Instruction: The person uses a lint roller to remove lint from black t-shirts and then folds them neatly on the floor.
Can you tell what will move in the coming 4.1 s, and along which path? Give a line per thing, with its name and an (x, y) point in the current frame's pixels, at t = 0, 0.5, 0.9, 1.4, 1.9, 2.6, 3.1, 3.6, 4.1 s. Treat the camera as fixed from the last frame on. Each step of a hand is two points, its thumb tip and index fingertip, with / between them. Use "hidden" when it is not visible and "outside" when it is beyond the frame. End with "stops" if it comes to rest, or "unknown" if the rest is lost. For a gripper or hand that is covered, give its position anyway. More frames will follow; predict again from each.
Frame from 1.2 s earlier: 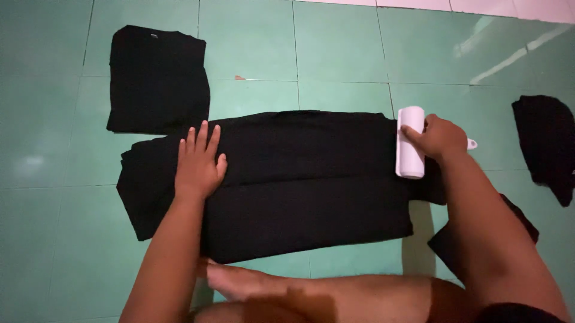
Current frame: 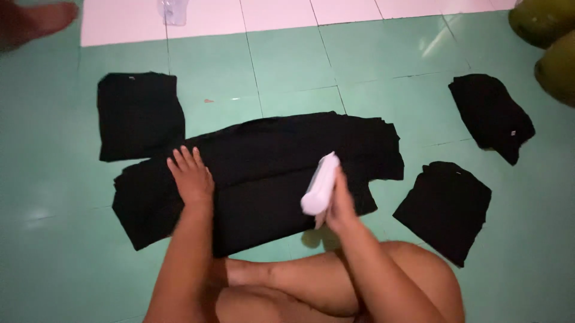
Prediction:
white lint roller: (321, 185) (298, 157) (278, 136) (263, 154) (199, 169) (244, 161) (179, 172) (241, 160) (178, 179)
left hand: (205, 170)/(197, 150) (306, 188)/(295, 175) (284, 166)/(279, 156) (243, 165)/(240, 159) (178, 180)/(173, 175) (222, 173)/(219, 163) (161, 190)/(156, 180) (218, 174)/(218, 161) (158, 198)/(156, 187)
right hand: (337, 166)/(326, 168) (304, 158)/(302, 164) (295, 170)/(294, 160) (302, 183)/(304, 167) stops

